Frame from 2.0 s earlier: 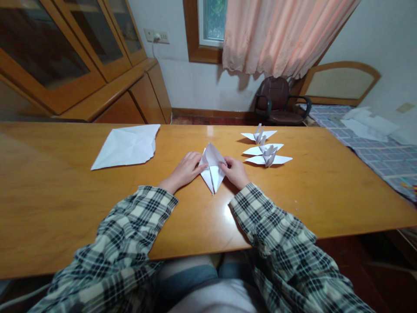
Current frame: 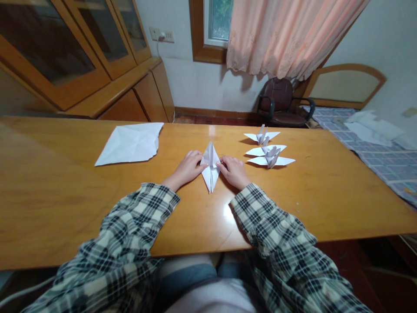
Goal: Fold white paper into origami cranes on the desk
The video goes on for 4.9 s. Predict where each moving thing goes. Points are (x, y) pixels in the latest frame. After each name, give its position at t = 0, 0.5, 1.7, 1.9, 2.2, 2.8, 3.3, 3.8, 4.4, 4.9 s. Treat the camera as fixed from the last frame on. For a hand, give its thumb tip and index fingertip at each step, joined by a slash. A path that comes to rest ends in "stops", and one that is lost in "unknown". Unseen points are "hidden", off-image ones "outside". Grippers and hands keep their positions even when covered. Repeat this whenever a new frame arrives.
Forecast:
partly folded white origami paper: (211, 168) (211, 168) (214, 168) (215, 170) (215, 171) (215, 172) (214, 170) (213, 169) (215, 161) (211, 159)
left hand: (208, 164)/(205, 165) (208, 165)/(205, 165) (211, 169)/(213, 149) (214, 170)/(216, 156) (213, 170)/(216, 157) (214, 169)/(215, 157) (218, 178)/(215, 157) (217, 174)/(212, 152) (211, 160)/(205, 146) (209, 157)/(209, 156)
right hand: (217, 163)/(218, 165) (217, 165)/(218, 164) (220, 160)/(223, 165) (221, 161)/(222, 158) (221, 162)/(218, 158) (217, 165)/(216, 157) (218, 164)/(219, 155) (217, 163)/(220, 163) (222, 155)/(225, 161) (217, 160)/(226, 150)

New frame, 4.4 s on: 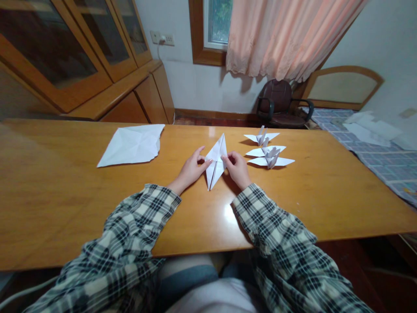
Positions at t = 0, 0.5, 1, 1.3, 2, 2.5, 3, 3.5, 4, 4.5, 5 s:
left hand: (212, 161)/(206, 147) (210, 158)/(210, 157) (210, 157)/(211, 162) (212, 159)/(211, 164) (211, 160)/(209, 167) (212, 160)/(209, 165) (210, 165)/(204, 159) (205, 160)/(206, 152) (217, 176)/(216, 171) (217, 175)/(214, 172) (216, 174)/(210, 174)
right hand: (223, 156)/(225, 162) (218, 161)/(226, 151) (220, 159)/(220, 159) (223, 156)/(223, 159) (234, 149)/(230, 157) (240, 147)/(231, 154) (237, 148)/(235, 157) (234, 156)/(235, 162) (235, 156)/(235, 159) (221, 170)/(216, 170) (219, 173)/(217, 172)

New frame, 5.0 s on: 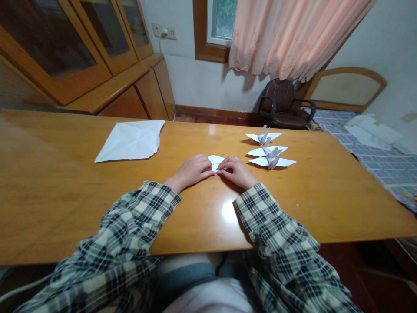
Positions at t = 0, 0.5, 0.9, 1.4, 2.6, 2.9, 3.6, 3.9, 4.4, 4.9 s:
left hand: (215, 173)/(210, 172) (211, 168)/(207, 170) (211, 166)/(207, 169) (211, 166)/(207, 169) (212, 173)/(216, 167) (212, 174)/(216, 167) (213, 171)/(218, 166) (213, 170)/(217, 165) (213, 168)/(216, 164) (211, 165)/(215, 161)
right hand: (219, 172)/(217, 171) (221, 167)/(221, 169) (221, 165)/(223, 168) (221, 166)/(225, 168) (226, 167)/(220, 167) (222, 172)/(219, 166) (218, 173)/(217, 166) (218, 171)/(217, 166) (218, 169)/(218, 168) (220, 163)/(220, 162)

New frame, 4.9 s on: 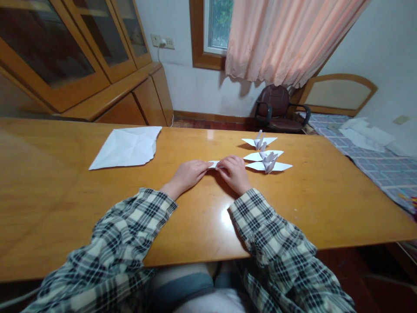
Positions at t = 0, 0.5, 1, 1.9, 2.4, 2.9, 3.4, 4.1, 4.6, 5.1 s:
partly folded white origami paper: (213, 165) (212, 164) (212, 174) (211, 177) stops
left hand: (208, 171)/(212, 167) (205, 163)/(206, 167) (209, 169)/(205, 174) (208, 170)/(205, 167) (211, 172)/(209, 169) (208, 171)/(210, 170) (206, 172)/(211, 173) (207, 182)/(213, 175) (211, 187)/(212, 176) (210, 189)/(210, 176)
right hand: (217, 168)/(217, 168) (237, 156)/(236, 144) (217, 167)/(218, 167) (216, 169)/(220, 170) (216, 170)/(215, 169) (221, 172)/(214, 169) (222, 173)/(215, 174) (222, 186)/(215, 175) (221, 188)/(214, 175) (217, 194)/(214, 176)

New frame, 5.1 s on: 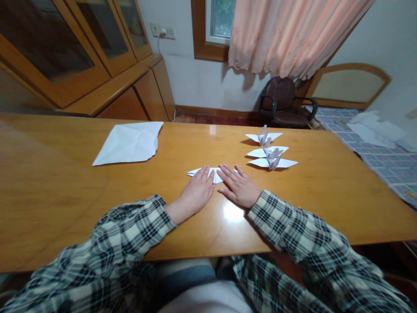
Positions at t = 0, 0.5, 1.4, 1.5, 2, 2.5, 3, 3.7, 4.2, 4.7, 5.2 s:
left hand: (212, 185)/(213, 172) (214, 185)/(213, 172) (214, 184)/(214, 172) (213, 184)/(214, 172) (212, 182)/(210, 178) (211, 178)/(209, 174) (212, 176)/(207, 176) (210, 177)/(209, 176) stops
right hand: (220, 191)/(216, 172) (219, 196)/(216, 172) (220, 202)/(217, 172) (220, 200)/(218, 172) (220, 199)/(219, 181) (220, 200)/(218, 176) (220, 198)/(216, 175) (220, 198)/(216, 175) (220, 198)/(216, 176) (225, 193)/(218, 179) (228, 190)/(220, 179)

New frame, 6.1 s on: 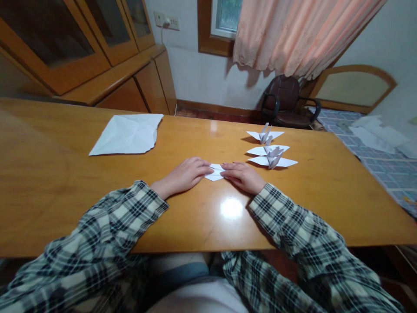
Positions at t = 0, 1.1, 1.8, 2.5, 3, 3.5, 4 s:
left hand: (207, 175)/(213, 173) (210, 172)/(213, 170) (213, 168)/(214, 165) (212, 163)/(205, 169) (211, 164)/(204, 165) (211, 164)/(200, 169) (209, 163)/(201, 168)
right hand: (226, 178)/(220, 176) (225, 174)/(220, 172) (225, 166)/(224, 167) (225, 164)/(225, 169) (224, 165)/(227, 170) stops

